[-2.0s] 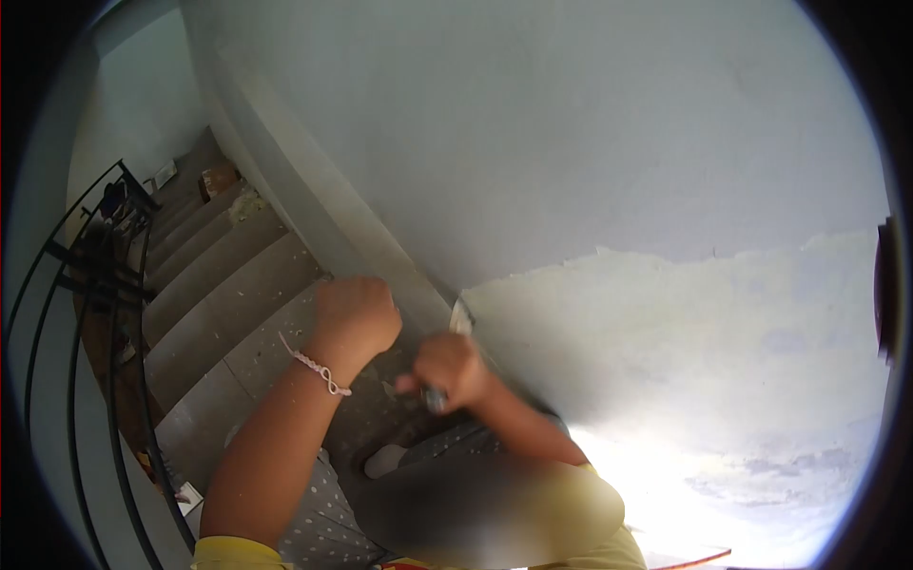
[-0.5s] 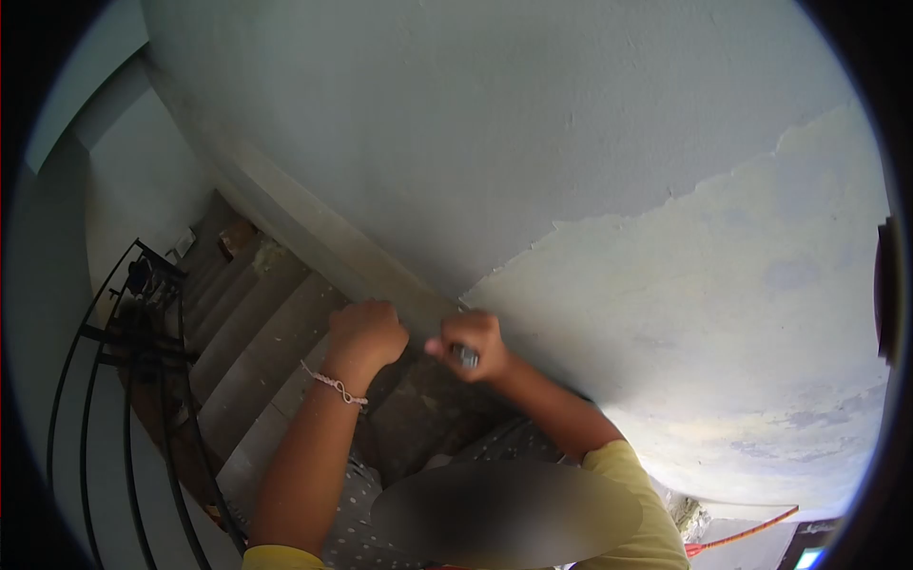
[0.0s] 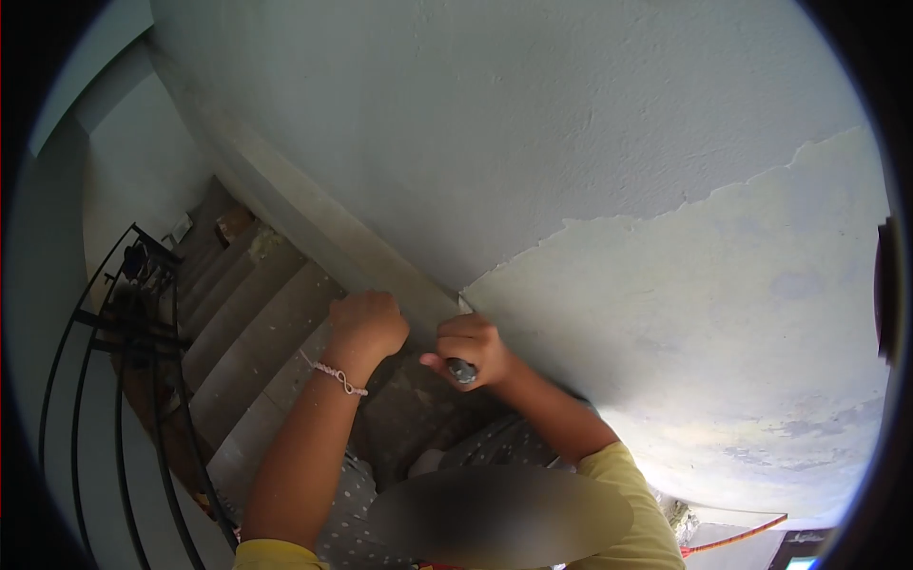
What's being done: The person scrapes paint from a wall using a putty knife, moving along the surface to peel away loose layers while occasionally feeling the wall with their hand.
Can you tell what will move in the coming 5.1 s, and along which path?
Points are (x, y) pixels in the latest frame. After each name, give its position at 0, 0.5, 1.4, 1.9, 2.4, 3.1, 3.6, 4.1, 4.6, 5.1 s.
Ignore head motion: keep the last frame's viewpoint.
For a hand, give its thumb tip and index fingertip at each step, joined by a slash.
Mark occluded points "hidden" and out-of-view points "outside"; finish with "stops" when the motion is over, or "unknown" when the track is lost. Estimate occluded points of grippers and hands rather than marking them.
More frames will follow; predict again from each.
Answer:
metal putty knife with dark handle: (464, 333) (464, 335) (476, 333) (432, 354) (431, 386) (431, 397) (443, 381) (446, 384) (445, 349) (444, 344)
left hand: (397, 320)/(380, 322) (396, 323)/(379, 326) (397, 323)/(390, 321) (392, 344)/(383, 320) unknown
right hand: (420, 362)/(447, 359) (424, 368)/(448, 366) (444, 342)/(471, 346) (407, 360)/(442, 364) (361, 328)/(374, 316) (340, 323)/(358, 322) (412, 378)/(427, 360) (412, 381)/(434, 367) (410, 371)/(451, 367) (408, 392)/(453, 373)

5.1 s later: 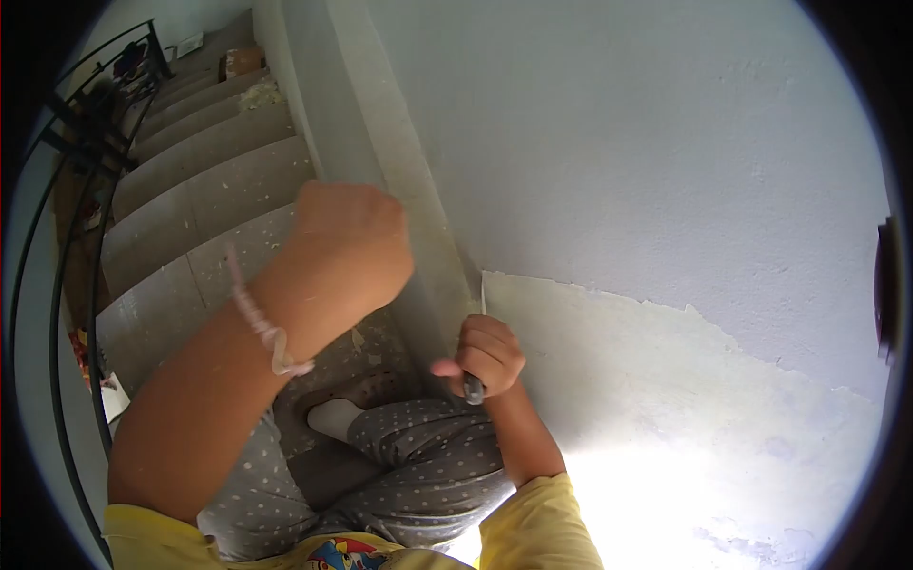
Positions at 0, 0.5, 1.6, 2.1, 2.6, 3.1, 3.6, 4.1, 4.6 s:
metal putty knife with dark handle: (479, 336) (486, 334) (759, 555) hidden hidden hidden hidden hidden hidden
left hand: (385, 247)/(363, 245) (307, 228)/(289, 232) (219, 186)/(215, 182) (50, 320)/(54, 313) (88, 425)/(94, 418) (92, 276)/(100, 269) (111, 217)/(118, 210) (112, 204)/(118, 197) (90, 312)/(92, 305)

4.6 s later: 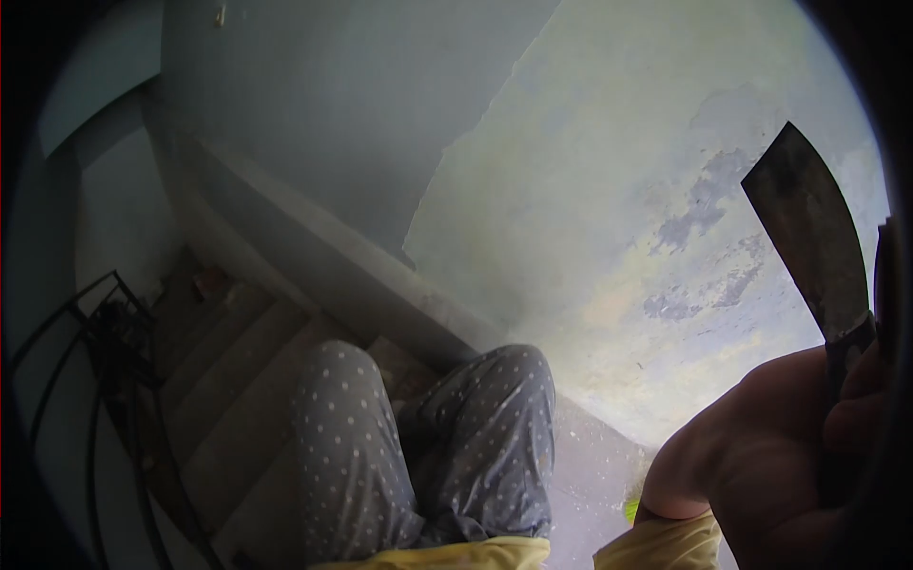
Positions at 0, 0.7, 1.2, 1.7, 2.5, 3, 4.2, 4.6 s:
metal putty knife with dark handle: (845, 325) (708, 289) (603, 238) (605, 242) (520, 271) (510, 270) (498, 263) (505, 258)
left hand: (219, 467)/(218, 463) (452, 271)/(459, 251) (624, 213)/(600, 118) (613, 219)/(573, 123) (460, 288)/(448, 277) (462, 282)/(448, 268) (453, 279)/(440, 272) (451, 278)/(438, 273)
right hand: (802, 507)/(801, 439) (789, 334)/(752, 331) (636, 249)/(622, 261) (627, 254)/(620, 264) (509, 288)/(525, 290) (498, 286)/(513, 286) (489, 276)/(502, 277) (494, 270)/(508, 272)

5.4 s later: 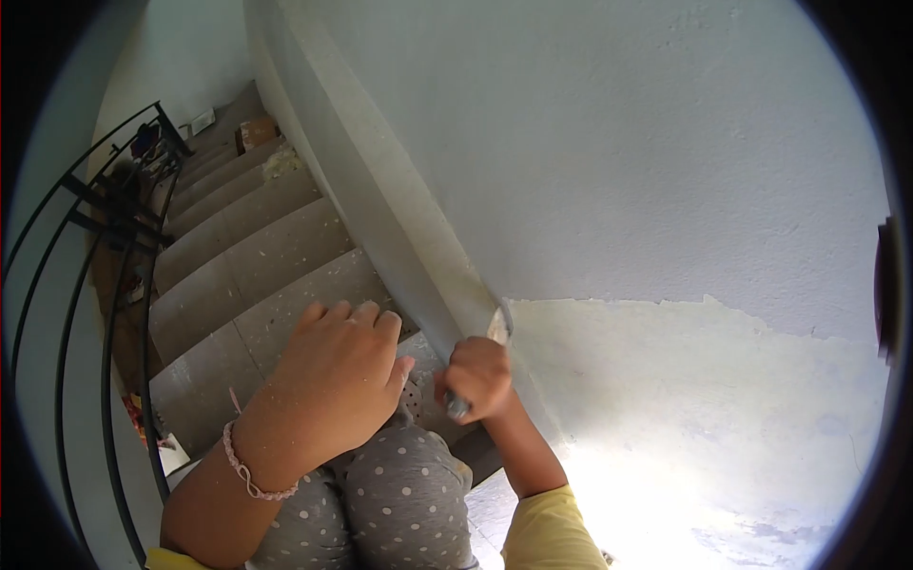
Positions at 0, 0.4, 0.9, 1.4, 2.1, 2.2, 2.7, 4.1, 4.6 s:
metal putty knife with dark handle: (485, 353) (495, 358) (509, 361) (522, 358) (518, 359) (513, 361) (524, 361) (512, 368) (513, 357)
right hand: (434, 393)/(453, 382) (440, 402)/(455, 387) (450, 402)/(469, 392) (470, 406)/(490, 393) (467, 406)/(486, 390) (462, 410)/(481, 396) (475, 408)/(496, 398) (469, 414)/(492, 410) (468, 397)/(490, 390)

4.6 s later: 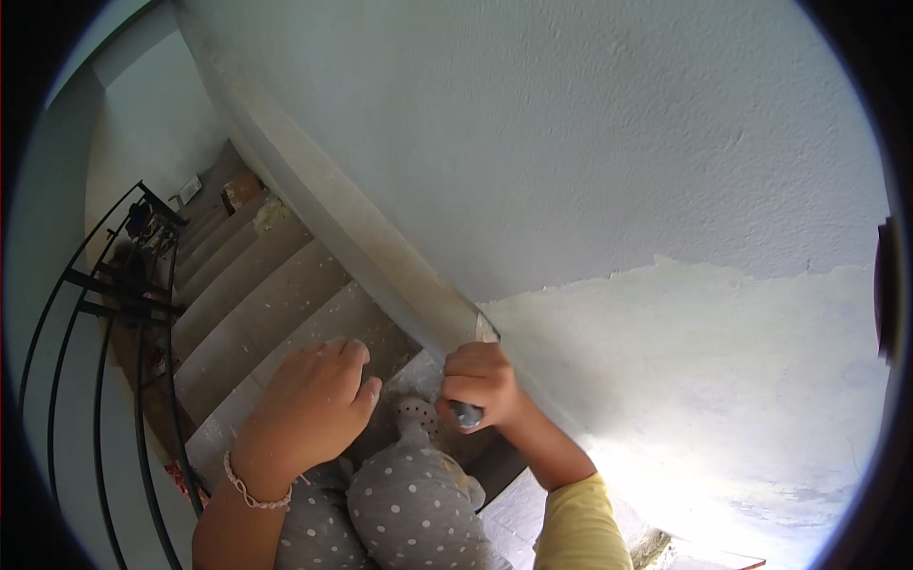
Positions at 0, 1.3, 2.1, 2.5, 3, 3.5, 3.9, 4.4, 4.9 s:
metal putty knife with dark handle: (479, 362) (488, 474) outside hidden outside (482, 486) (471, 379) (460, 380) (457, 371)
left hand: (369, 387)/(355, 368) (391, 379)/(370, 360) (465, 403)/(450, 370) (444, 374)/(423, 354) (422, 462)/(403, 424) (348, 428)/(329, 402) (343, 417)/(326, 393) (337, 433)/(319, 406) (336, 429)/(319, 406)
right hand: (441, 409)/(460, 398) (468, 471)/(484, 469) outside unknown

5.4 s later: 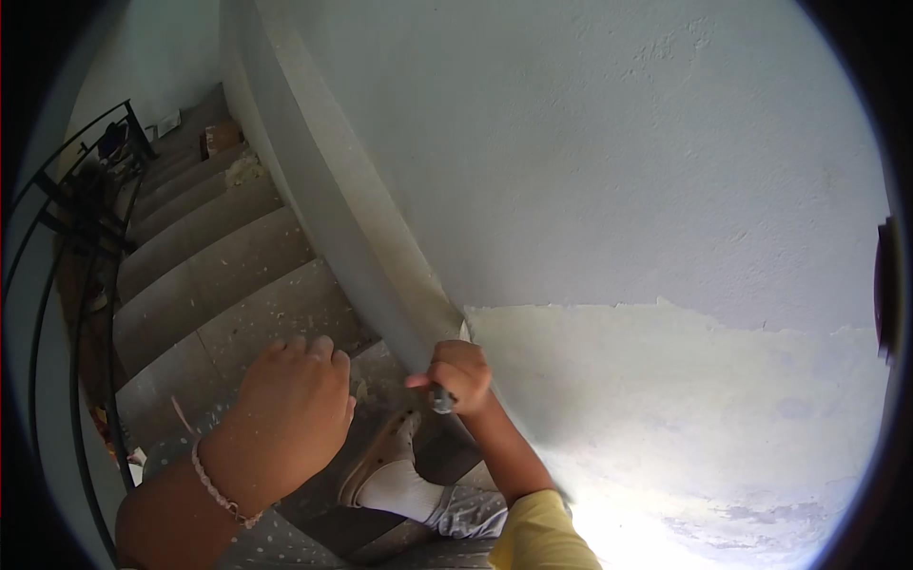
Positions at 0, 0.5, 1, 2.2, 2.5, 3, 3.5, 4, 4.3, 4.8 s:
metal putty knife with dark handle: (455, 363) (458, 360) (457, 372) (458, 368) (458, 369) (479, 387) (442, 360) (448, 360) (458, 355) (458, 369)
left hand: (345, 403)/(326, 381) (337, 403)/(317, 386) (328, 406)/(317, 388) (333, 416)/(331, 397) (341, 424)/(341, 403) (332, 416)/(332, 394) (352, 412)/(348, 383) (333, 386)/(334, 371) (344, 380)/(344, 370) (347, 381)/(354, 368)
right hand: (394, 390)/(434, 386) (414, 383)/(449, 379) (408, 381)/(444, 382) (424, 394)/(456, 382) (424, 388)/(456, 382) (478, 430)/(490, 407) (409, 370)/(443, 372) (388, 387)/(429, 385) (394, 384)/(434, 383) (397, 383)/(437, 384)

